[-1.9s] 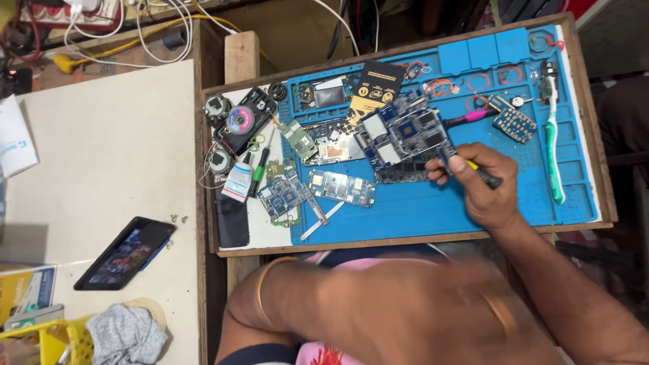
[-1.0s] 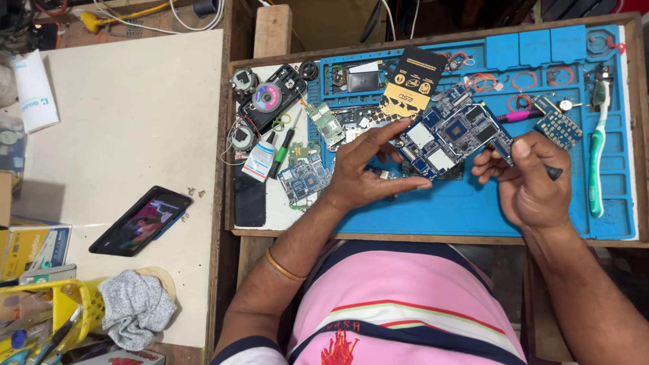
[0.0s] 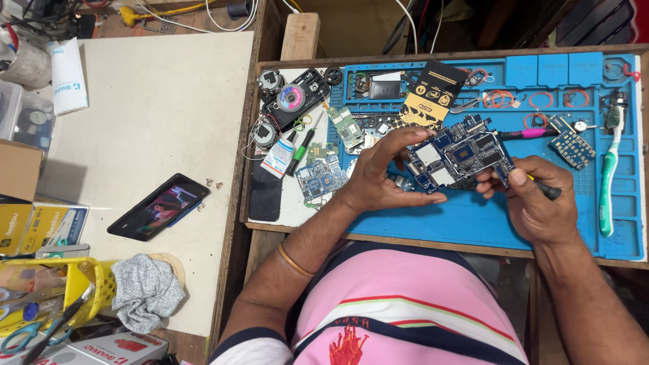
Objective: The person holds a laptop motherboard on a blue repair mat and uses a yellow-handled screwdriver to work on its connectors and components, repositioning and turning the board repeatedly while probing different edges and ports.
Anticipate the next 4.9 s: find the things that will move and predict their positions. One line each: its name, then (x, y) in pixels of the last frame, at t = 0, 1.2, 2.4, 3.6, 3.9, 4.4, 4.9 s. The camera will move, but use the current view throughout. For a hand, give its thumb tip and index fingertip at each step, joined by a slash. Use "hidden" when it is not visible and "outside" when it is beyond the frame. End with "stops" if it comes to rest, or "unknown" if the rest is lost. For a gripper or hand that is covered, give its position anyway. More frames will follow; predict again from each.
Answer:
large blue motherboard: (460, 154) (458, 148) (460, 139) (459, 139) (453, 145) (449, 150) (449, 152)
yellow-handled screwdriver: (530, 179) (525, 178) (517, 180) (515, 178) (510, 181) (510, 183) (510, 186)
left hand: (439, 204)/(421, 135) (432, 192)/(419, 128) (427, 182)/(411, 119) (428, 183)/(412, 116) (428, 191)/(419, 118) (427, 192)/(418, 123) (428, 192)/(416, 126)
right hand: (517, 173)/(500, 177) (509, 173)/(494, 172) (500, 177)/(488, 178) (497, 175)/(484, 175) (493, 178)/(480, 177) (491, 181)/(480, 179) (491, 183)/(482, 183)

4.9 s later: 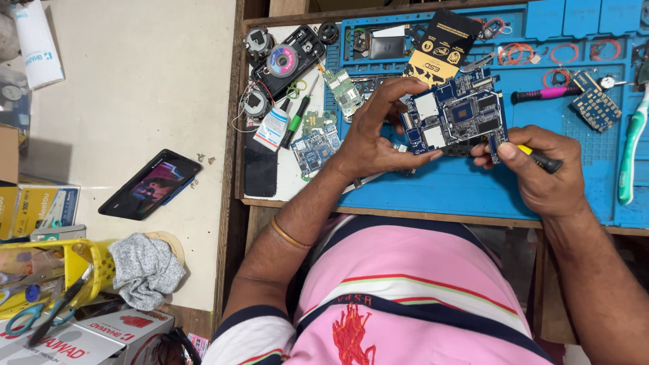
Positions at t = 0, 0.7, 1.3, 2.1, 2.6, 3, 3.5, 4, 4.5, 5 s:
large blue motherboard: (458, 115) (460, 112) (447, 117) (443, 120) (456, 108) (443, 119) (438, 122) (467, 104) (471, 110) (468, 112)
yellow-handled screwdriver: (524, 150) (527, 149) (518, 152) (516, 154) (524, 147) (514, 154) (510, 154) (537, 143) stops
left hand: (435, 158)/(423, 85) (435, 161)/(420, 86) (445, 161)/(431, 84) (445, 167)/(433, 84) (452, 170)/(442, 97) (457, 180)/(456, 103) (451, 180)/(446, 94) (448, 175)/(423, 80) (447, 166)/(418, 90) (447, 169)/(424, 93)
right hand: (504, 147)/(493, 148) (507, 144)/(495, 147) (497, 148)/(490, 150) (494, 149)/(487, 152) (503, 141)/(495, 147) (491, 150)/(485, 153) (488, 151)/(483, 154) (516, 136)/(502, 145) (519, 140)/(506, 144) (516, 143)/(504, 147)

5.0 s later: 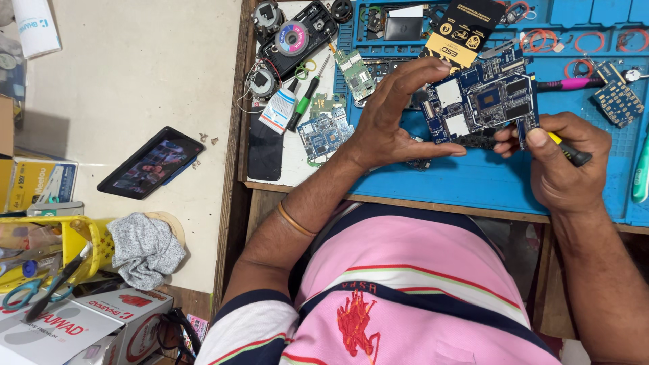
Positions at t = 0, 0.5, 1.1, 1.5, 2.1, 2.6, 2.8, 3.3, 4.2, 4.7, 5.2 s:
large blue motherboard: (486, 99) (483, 100) (476, 100) (478, 98) (475, 98) (476, 98) (473, 103) (472, 102) (460, 96) (472, 97) (477, 105)
yellow-handled screwdriver: (554, 139) (549, 140) (544, 141) (543, 139) (539, 140) (538, 140) (534, 141) (532, 141) (534, 127) (556, 123) (574, 130)
left hand: (459, 158)/(443, 76) (457, 149)/(439, 76) (456, 149)/(441, 72) (455, 149)/(442, 68) (451, 148)/(440, 67) (450, 148)/(440, 69) (449, 149)/(441, 71) (450, 149)/(437, 72) (450, 156)/(417, 76) (447, 165)/(424, 82) (446, 160)/(428, 98)
right hand: (533, 134)/(518, 138) (528, 134)/(515, 139) (525, 135)/(512, 138) (524, 134)/(511, 137) (521, 137)/(508, 135) (519, 138)/(507, 137) (517, 139)/(504, 139) (516, 137)/(501, 138) (501, 137)/(521, 122) (522, 124)/(546, 105) (537, 127)/(567, 109)

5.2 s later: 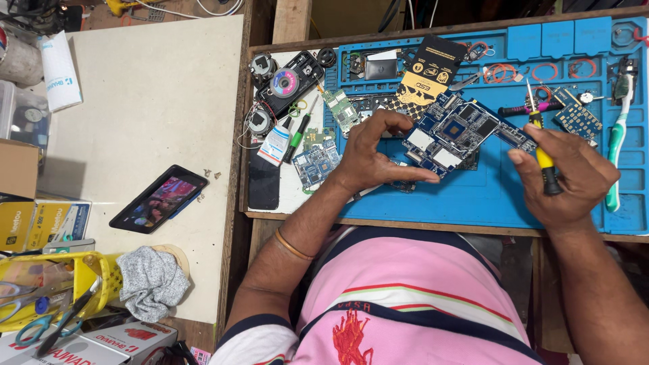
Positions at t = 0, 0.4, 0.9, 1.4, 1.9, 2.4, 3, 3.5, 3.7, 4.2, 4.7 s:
large blue motherboard: (452, 132) (447, 143) (444, 149) (441, 153) stops
left hand: (430, 183)/(407, 128) (427, 196)/(417, 110) (424, 211)/(435, 108) (424, 215)/(431, 115) (427, 214)/(429, 115) (427, 212)/(426, 113) (425, 218)/(431, 117) (428, 217)/(436, 113) (430, 214)/(436, 112) (435, 212)/(434, 112) (436, 212)/(431, 114)
right hand: (508, 148)/(532, 131) (506, 159)/(526, 144) (504, 163)/(520, 142) (502, 160)/(519, 142) (502, 156)/(522, 140) (501, 159)/(528, 139) (498, 159)/(521, 140) (499, 159)/(521, 144) stops

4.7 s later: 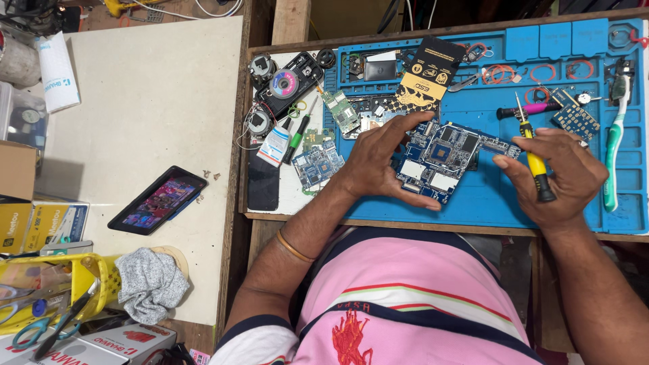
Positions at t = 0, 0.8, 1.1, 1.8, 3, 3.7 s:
large blue motherboard: (440, 155) (439, 149) (433, 135) (437, 131) (422, 135) (426, 139)
yellow-handled screwdriver: (532, 154) (536, 146) (542, 146) (503, 177) (523, 163) (490, 190)
left hand: (435, 212)/(429, 114) (434, 207)/(425, 111) (439, 192)/(413, 97) (444, 186)/(416, 95) (429, 195)/(409, 96) (430, 196)/(412, 103)
right hand: (493, 158)/(521, 146) (504, 151)/(527, 135) (521, 152)/(531, 141) (494, 181)/(498, 153) (509, 162)/(510, 148) (478, 184)/(476, 173)

